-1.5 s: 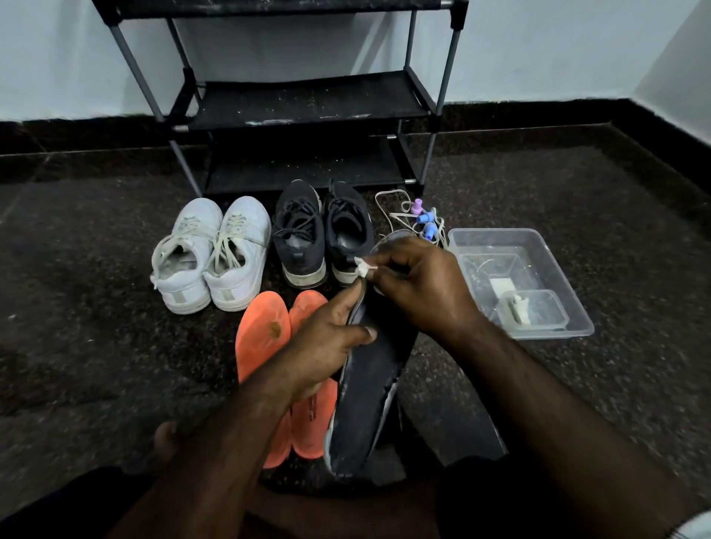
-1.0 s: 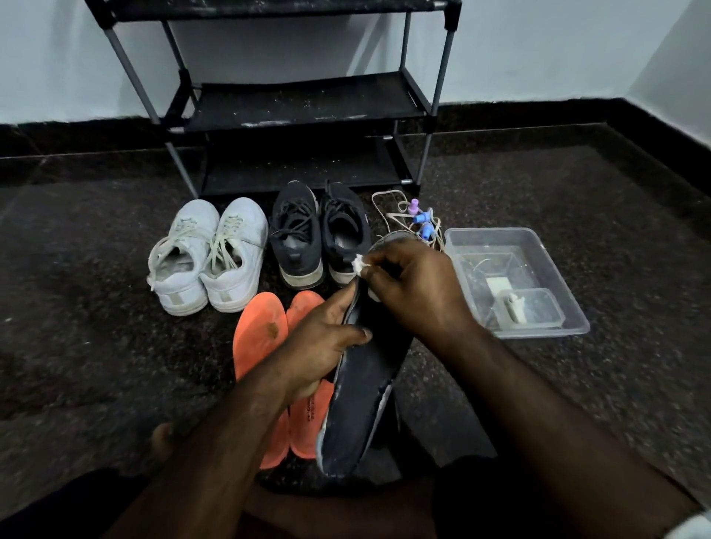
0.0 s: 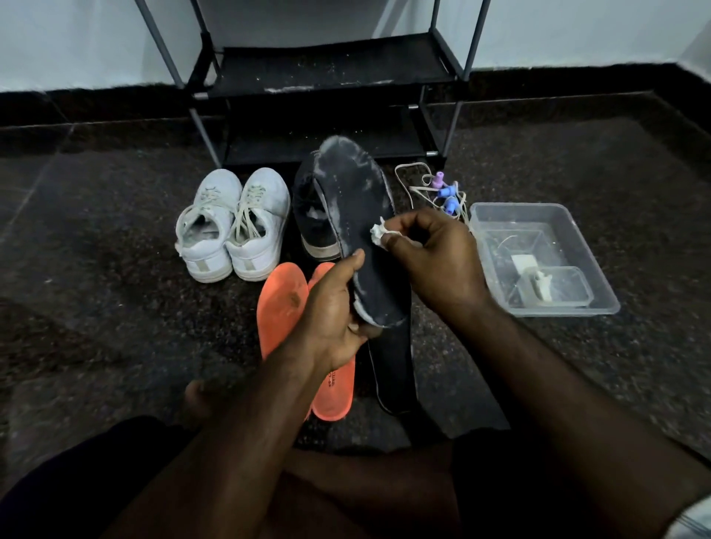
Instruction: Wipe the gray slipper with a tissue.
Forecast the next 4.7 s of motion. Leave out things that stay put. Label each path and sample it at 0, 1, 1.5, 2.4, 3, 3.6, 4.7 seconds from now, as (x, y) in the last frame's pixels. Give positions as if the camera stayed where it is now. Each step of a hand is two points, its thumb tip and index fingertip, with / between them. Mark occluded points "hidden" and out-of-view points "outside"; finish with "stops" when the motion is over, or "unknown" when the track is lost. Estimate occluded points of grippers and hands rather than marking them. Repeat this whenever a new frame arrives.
dark gray insole: (360, 231) (336, 226) (330, 217) (324, 221) (358, 297) (360, 314) (381, 357)
crumpled white tissue: (381, 233) (342, 300) (368, 269) (472, 214) (397, 262) (395, 250) (405, 245)
left hand: (364, 258)/(385, 265) (341, 252)/(355, 266) (330, 246)/(352, 247) (325, 252)/(332, 237) (364, 269)/(378, 273) (354, 294)/(374, 270) (380, 289)/(390, 266)
right hand: (385, 232)/(385, 231) (349, 297)/(341, 292) (382, 273)/(370, 264) (475, 210)/(473, 194) (387, 270)/(388, 254) (407, 257)/(389, 242) (394, 244)/(404, 240)

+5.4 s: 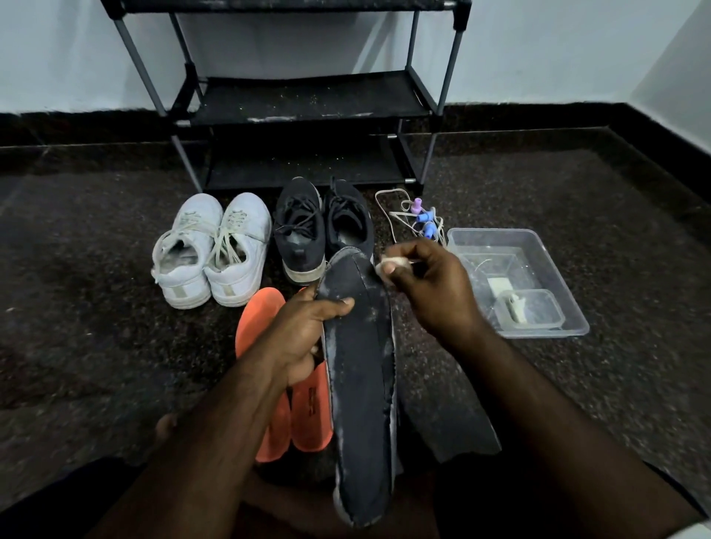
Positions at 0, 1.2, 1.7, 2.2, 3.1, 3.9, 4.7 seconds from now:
dark gray insole: (361, 378) (347, 327) (343, 322) (342, 320) (362, 359) (364, 363) (360, 370)
crumpled white tissue: (392, 266) (367, 303) (375, 290) (370, 297) (414, 268) (358, 258) (355, 282)
left hand: (353, 308)/(357, 289) (349, 295)/(357, 290) (341, 295)/(352, 290) (339, 295)/(348, 289) (365, 321)/(377, 308) (366, 333)/(380, 292) (360, 340)/(384, 288)
right hand: (383, 267)/(387, 259) (377, 315)/(358, 299) (382, 297)/(369, 286) (373, 303)/(364, 290) (403, 269)/(398, 264) (360, 262)/(353, 249) (354, 283)/(347, 274)

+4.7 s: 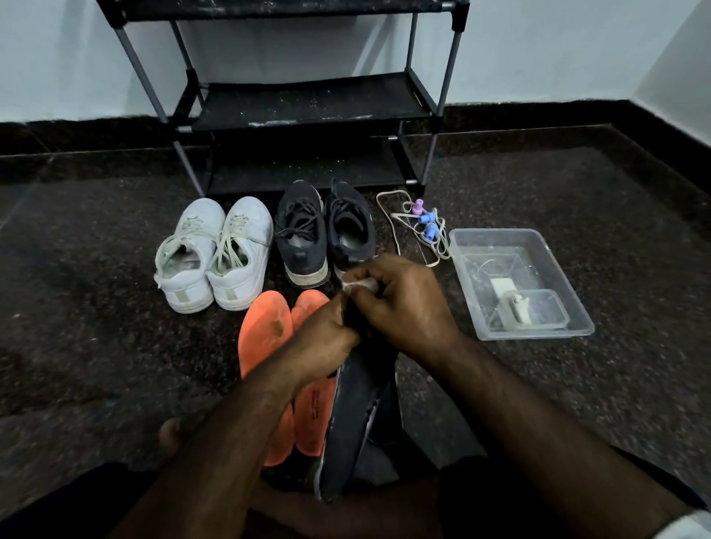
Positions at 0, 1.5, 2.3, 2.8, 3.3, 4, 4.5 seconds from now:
dark gray insole: (362, 373) (376, 367) (379, 385) (363, 348) (366, 304) (375, 312) (374, 307)
crumpled white tissue: (357, 286) (347, 265) (357, 255) (385, 296) (380, 266) (347, 294) (341, 289)
left hand: (362, 343)/(386, 290) (351, 284)/(366, 257) (364, 290)/(368, 260) (330, 268)/(338, 248) (343, 277)/(370, 282) (367, 338)/(384, 299) (363, 335)/(378, 299)
right hand: (355, 287)/(348, 277) (360, 269)/(353, 256) (369, 261)/(361, 251) (385, 297)/(388, 278) (382, 264)/(388, 256) (351, 296)/(352, 289) (353, 293)/(350, 287)

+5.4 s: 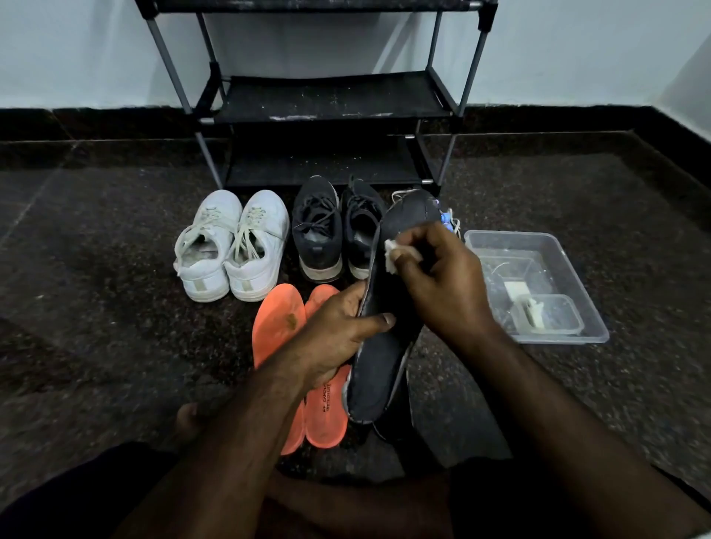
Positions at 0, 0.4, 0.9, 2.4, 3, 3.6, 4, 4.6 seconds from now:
dark gray insole: (391, 306) (391, 310) (387, 299) (397, 287) (395, 274) (391, 271) (386, 263) (373, 252)
crumpled white tissue: (396, 256) (390, 258) (362, 293) (373, 270) (371, 274) (372, 274) (350, 296) (372, 295)
left hand: (390, 321)/(396, 289) (394, 324)/(399, 288) (372, 329)/(394, 282) (395, 332)/(399, 303) (381, 327)/(400, 285) (389, 313)/(399, 279) (327, 258)/(383, 270) (347, 257)/(377, 285)
right hand: (398, 251)/(400, 243) (396, 272)/(381, 256) (373, 295)/(368, 286) (379, 270)/(376, 261) (378, 272)/(377, 266) (378, 270)/(378, 265) (359, 307)/(349, 296) (366, 290)/(374, 278)

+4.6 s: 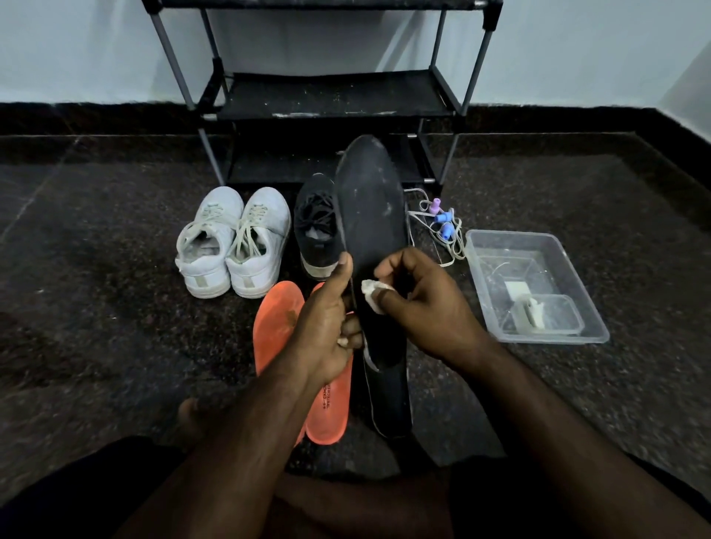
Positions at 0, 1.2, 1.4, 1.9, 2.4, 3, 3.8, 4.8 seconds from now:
dark gray insole: (375, 250) (360, 261) (353, 254) (344, 258) (373, 284) (391, 339) (387, 346) (386, 361)
crumpled white tissue: (374, 293) (347, 320) (345, 329) (337, 329) (414, 267) (400, 273) (389, 286) (373, 281)
left hand: (349, 255)/(379, 283) (347, 267)/(364, 275) (341, 263)/(361, 269) (335, 266)/(353, 270) (362, 288)/(372, 277) (381, 300)/(385, 292) (383, 303)/(389, 293) (387, 324)/(395, 299)
right hand: (369, 288)/(377, 276) (357, 324)/(337, 312) (351, 334)/(334, 325) (340, 335)/(327, 325) (411, 267)/(412, 258) (400, 275)/(398, 266) (398, 290)/(388, 278) (388, 288)/(380, 278)

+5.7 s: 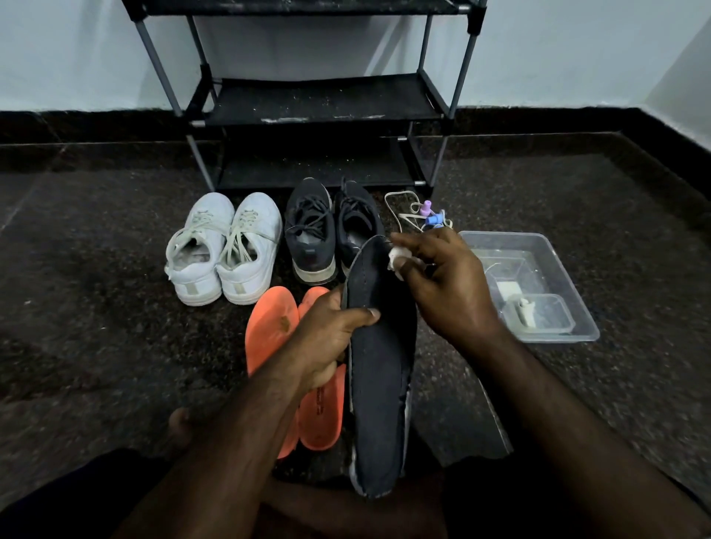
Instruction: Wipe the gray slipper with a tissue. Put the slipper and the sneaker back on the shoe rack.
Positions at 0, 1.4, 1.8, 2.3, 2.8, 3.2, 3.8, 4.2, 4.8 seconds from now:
dark gray insole: (381, 359) (401, 313) (433, 359) (434, 362) (431, 357) stops
crumpled white tissue: (399, 259) (446, 329) (468, 358) (460, 381) (452, 379) (547, 270) (529, 315) (539, 324) (539, 324)
orange insole: (268, 356) (268, 356) (268, 356) (268, 356) (268, 356) (268, 356) (268, 356) (276, 358) (288, 361)
left hand: (376, 316)/(385, 295) (371, 304)/(370, 301) (384, 367)/(383, 356) (376, 385)/(376, 359) (379, 390)/(378, 356) (385, 377)/(382, 356) (384, 375)/(381, 364) unknown
right hand: (398, 259)/(390, 235) (418, 311)/(436, 313) (448, 345)/(464, 348) (441, 364)/(440, 360) (437, 371)/(440, 374) (540, 273)/(535, 264) (525, 318)/(541, 316) (369, 364)/(385, 363) (327, 391)/(331, 378)

